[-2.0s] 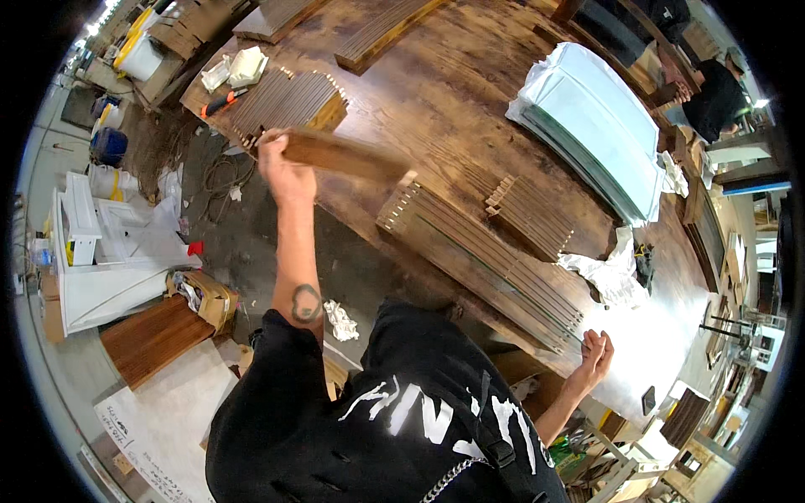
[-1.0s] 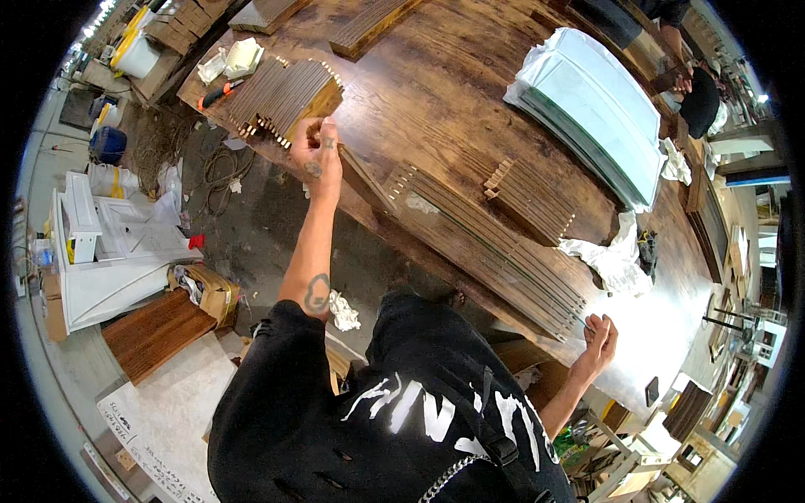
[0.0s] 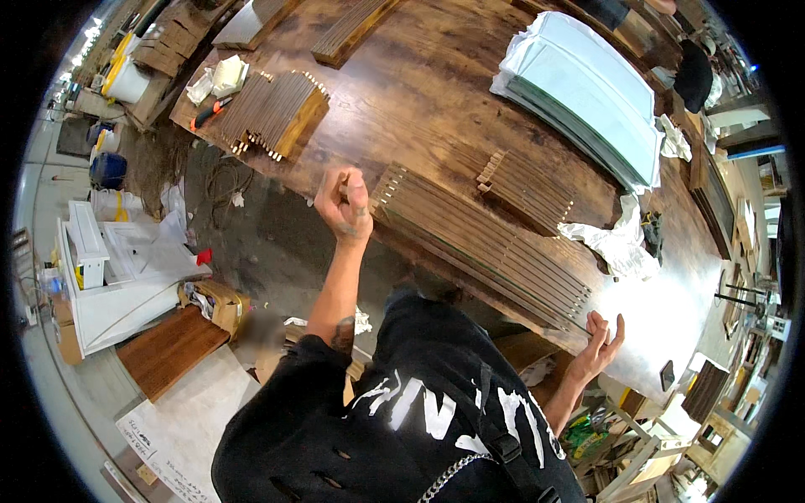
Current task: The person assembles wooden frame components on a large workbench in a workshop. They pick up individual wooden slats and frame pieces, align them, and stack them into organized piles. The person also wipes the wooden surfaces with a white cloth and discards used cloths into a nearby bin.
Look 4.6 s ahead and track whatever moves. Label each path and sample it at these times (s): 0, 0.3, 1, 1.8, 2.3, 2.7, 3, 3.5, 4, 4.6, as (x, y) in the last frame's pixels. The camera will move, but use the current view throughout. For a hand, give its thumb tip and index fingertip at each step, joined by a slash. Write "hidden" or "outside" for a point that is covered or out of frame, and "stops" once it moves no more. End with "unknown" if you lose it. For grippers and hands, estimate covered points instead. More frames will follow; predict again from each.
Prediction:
short wooden frame piece: (352, 192) (357, 201) (373, 212) (373, 208) (376, 220) (338, 210) (348, 182) (343, 181) (346, 185) (352, 174)
short wooden frame piece: hidden hidden hidden hidden hidden hidden hidden (510, 198) (627, 271) (624, 323)
long wooden frame rail: (468, 269) (467, 274) (465, 275) (459, 268) (470, 270) (480, 286) (486, 265) (459, 243) (459, 244) (454, 234)
clear glass pane: (475, 265) (472, 273) (469, 274) (462, 264) (472, 270) (494, 280) (500, 265) (468, 243) (469, 246) (468, 235)
left hand: (354, 177)/(355, 176) (352, 191)/(359, 184) (355, 201)/(380, 203) (359, 171)/(354, 157) (336, 183)/(338, 171) (331, 186)/(326, 185) (335, 159)/(332, 159) (329, 159)/(325, 161) (329, 161)/(329, 161) (319, 147)/(317, 146)
right hand: (607, 324)/(621, 315) (619, 342)/(609, 316) (591, 316)/(563, 314) (613, 325)/(588, 320) (605, 334)/(578, 329) (610, 333)/(583, 315) (604, 302)/(569, 299) (543, 227)/(549, 226) (649, 285)/(649, 281) (639, 319)/(643, 315)

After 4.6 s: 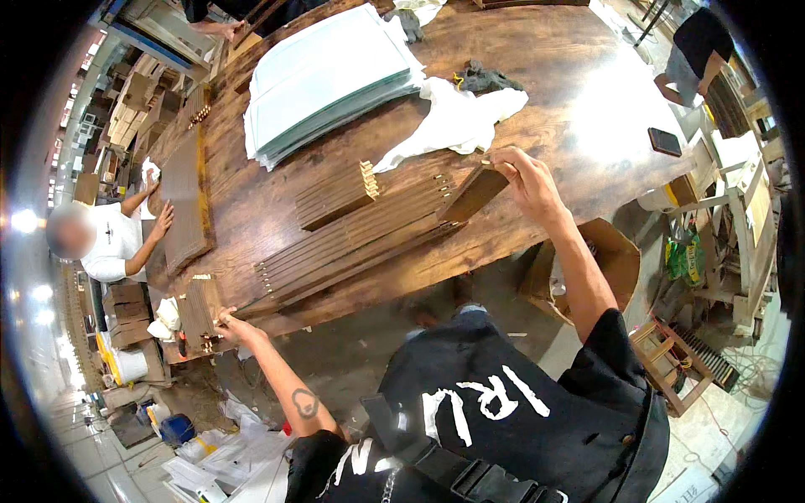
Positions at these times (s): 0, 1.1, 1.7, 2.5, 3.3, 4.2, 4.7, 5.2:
short wooden frame piece: (252, 309) (254, 310) (255, 311) (256, 332) (253, 318) (259, 317) (263, 316) (248, 326)
short wooden frame piece: (474, 194) (467, 194) (453, 207) (457, 240) (471, 230) (461, 237) (469, 236) (436, 275)
long wooden frame rail: (362, 267) (362, 270) (364, 266) (364, 285) (365, 275) (359, 279) (358, 298) (326, 321)
long wooden frame rail: hidden hidden hidden hidden (349, 220) (365, 178) (312, 173) (267, 300)
clear glass pane: (360, 262) (359, 266) (359, 263) (358, 287) (360, 271) (354, 272) (354, 283) (318, 303)
left hand: (219, 316)/(222, 315) (222, 316)/(223, 317) (221, 316)/(223, 316) (219, 329)/(228, 323) (229, 316)/(231, 316) (232, 315)/(234, 317) (236, 306)/(238, 312) (212, 336)/(235, 310)
right hand: (498, 166)/(496, 158) (491, 170)/(476, 159) (469, 206)/(447, 192) (481, 218)/(461, 234) (436, 179)/(440, 173) (482, 100)/(486, 93) (334, 178)/(316, 142) (262, 292)/(207, 290)

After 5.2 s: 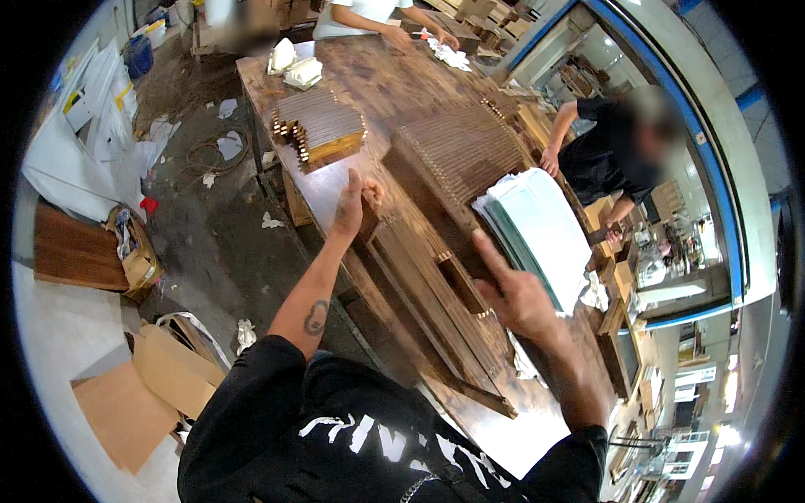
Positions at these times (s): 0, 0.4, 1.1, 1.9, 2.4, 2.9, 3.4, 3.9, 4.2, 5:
short wooden frame piece: (367, 219) (378, 226) (374, 217) (370, 215) (370, 223) (388, 229) (412, 236) (424, 241) (428, 241) (435, 253)
long wooden frame rail: (402, 314) (409, 318) (405, 313) (423, 310) (420, 311) (440, 328) (449, 343) (454, 348) (455, 346) (460, 356)
long wooden frame rail: (459, 279) (451, 279) (449, 271) (436, 281) (436, 286) (478, 308) (468, 318) (460, 309) (460, 308) (446, 308)
clear glass pane: (421, 306) (428, 304) (423, 298) (433, 297) (431, 298) (455, 318) (463, 335) (464, 338) (466, 337) (468, 349)
left hand: (355, 171)/(377, 197) (371, 179)/(372, 176) (359, 171)/(362, 170) (372, 159)/(368, 158) (378, 172)/(377, 188) (448, 235)/(439, 216) (491, 362)/(491, 342) (482, 350)/(488, 333) (486, 352)/(486, 332) (469, 343)/(488, 334)
right hand: (484, 286)/(490, 231) (461, 299)/(453, 245) (449, 292)/(450, 240) (451, 289)/(449, 238) (451, 300)/(450, 249) (512, 391)/(532, 361) (479, 388)/(506, 392) (481, 386)/(502, 391) (480, 383)/(502, 390) (543, 413)/(557, 408)

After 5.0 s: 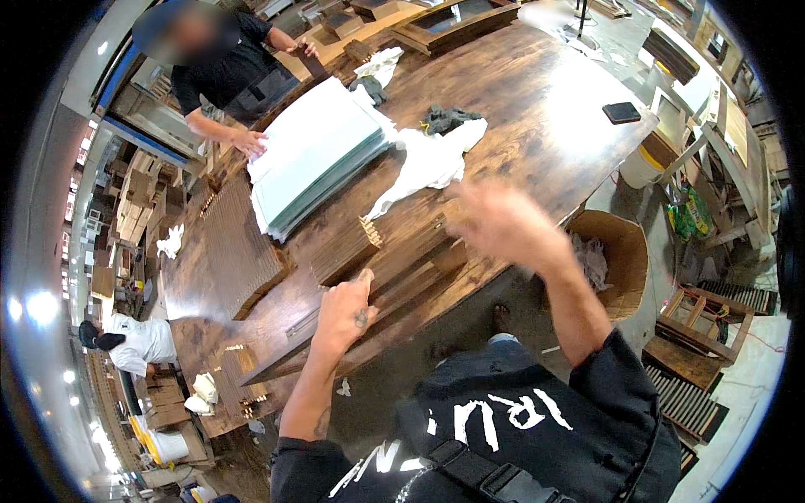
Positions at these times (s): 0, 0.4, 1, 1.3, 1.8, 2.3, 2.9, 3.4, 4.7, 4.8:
short wooden frame piece: (273, 372) (276, 371) (285, 368) (294, 369) (287, 367) (284, 364) (282, 396) (320, 406) (294, 366) (293, 367)
short wooden frame piece: (450, 258) (447, 262) (433, 257) (429, 271) (453, 248) (452, 252) (479, 266) (486, 287) (435, 281) (433, 282)
long wooden frame rail: (387, 314) (384, 315) (364, 337) (354, 344) (374, 322) (374, 327) (366, 342) (370, 321) (362, 343) (360, 344)
long wooden frame rail: (358, 299) (347, 310) (336, 305) (343, 305) (360, 289) (349, 297) (371, 327) (430, 404) (352, 305) (351, 306)
clear glass pane: (380, 306) (377, 308) (352, 325) (348, 328) (369, 309) (364, 315) (370, 335) (398, 361) (356, 327) (354, 328)
left hand: (374, 304)/(364, 282) (375, 300)/(368, 268) (296, 320)/(270, 310) (218, 334)/(194, 331) (253, 319)/(240, 314) (212, 332)/(191, 323) (254, 379)/(274, 367) (301, 392)/(317, 380) (253, 359)/(265, 341) (253, 359)/(264, 341)
right hand: (455, 229)/(460, 192) (377, 228)/(392, 210) (361, 299)/(344, 283) (363, 302)/(347, 289) (311, 164)/(319, 53) (402, 209)/(412, 174) (511, 202)/(502, 215) (512, 249)/(504, 257) (500, 186)/(486, 187) (498, 186)/(486, 185)

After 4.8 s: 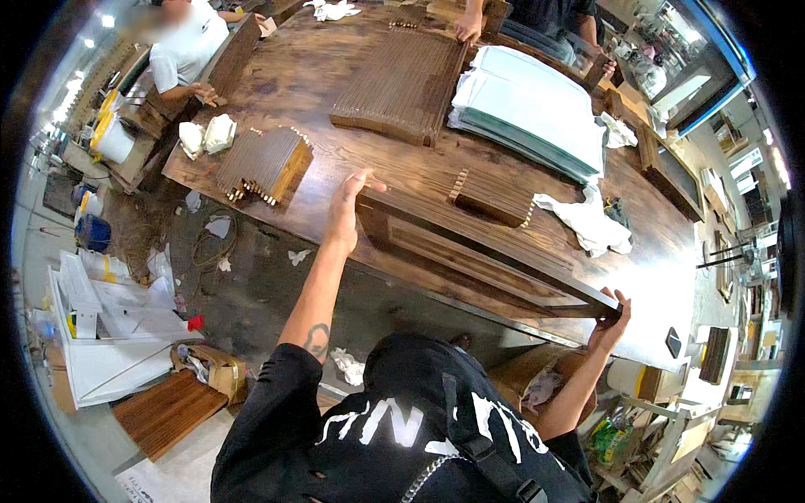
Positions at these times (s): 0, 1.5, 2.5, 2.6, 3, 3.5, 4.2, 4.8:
short wooden frame piece: (576, 311) hidden (576, 308) (573, 314) (564, 315) stops
long wooden frame rail: (460, 278) (538, 281) (465, 283) (460, 289) (463, 291) (462, 289) (456, 289) (451, 288)
long wooden frame rail: (494, 248) (529, 278) (493, 243) (490, 243) (479, 240) (481, 237) stops
white cloth: (590, 223) (587, 223) (264, 288) (271, 294) (369, 242) (364, 245) (355, 238) (355, 238)
left hand: (358, 174)/(374, 171) (560, 232)/(563, 226) (233, 330)/(226, 305) (263, 313)/(251, 296) (353, 242)/(359, 228) (374, 232)/(349, 198) (362, 210)/(358, 194) (355, 201)/(361, 198)
right hand: (631, 302)/(620, 290) (539, 287)/(544, 280) (536, 275)/(545, 261) (526, 276)/(536, 260) (516, 274)/(529, 261) (518, 274)/(534, 263) stops

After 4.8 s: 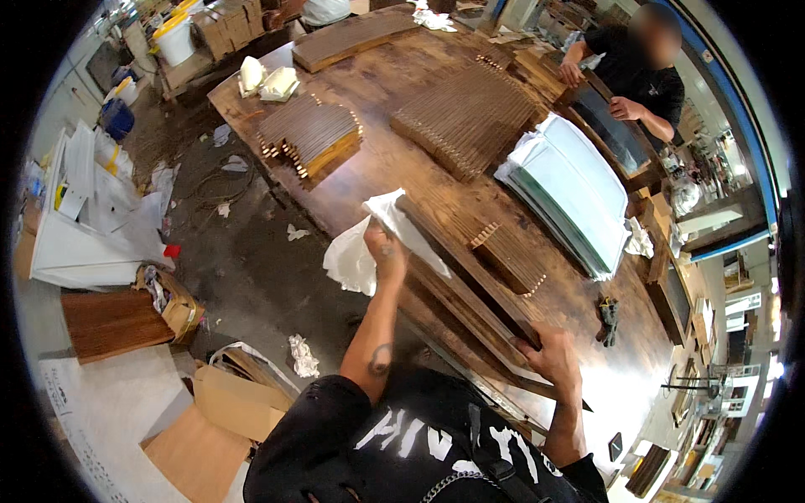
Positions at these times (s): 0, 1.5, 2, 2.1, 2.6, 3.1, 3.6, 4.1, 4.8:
short wooden frame piece: hidden hidden hidden hidden (352, 239) (370, 273) (368, 303) (572, 336) (635, 393)
short wooden frame piece: (536, 387) (531, 391) (531, 390) (535, 389) (541, 405) (533, 413) (526, 431) (580, 480) outside
long wooden frame rail: (445, 329) (441, 328) (444, 323) (447, 322) (447, 327) (470, 323) (477, 347) (602, 388) (571, 455)
long wooden frame rail: (491, 289) (485, 295) (490, 293) (494, 292) (445, 333) (411, 385) (426, 425) (526, 453) (623, 459)
clear glass pane: (465, 312) (460, 313) (464, 309) (468, 307) (446, 329) (443, 353) (452, 383) (564, 417) (597, 456)
white cloth: (374, 246) (368, 246) (371, 246) (372, 245) (323, 265) (361, 307) (364, 325) (544, 372) (610, 404)
left hand: (389, 212)/(395, 211) (396, 231)/(385, 206) (399, 215)/(398, 215) (393, 209)/(395, 211) (303, 231)/(307, 223) (368, 258)/(374, 270) (351, 275)/(355, 284) (588, 313)/(582, 324) (631, 405)/(622, 391)
right hand: (516, 344)/(526, 333) (517, 350)/(524, 335) (516, 345)/(528, 338) (516, 343)/(529, 337) (547, 415)/(555, 400) (500, 457)/(515, 442) (526, 435)/(512, 430) (550, 482)/(548, 471) outside

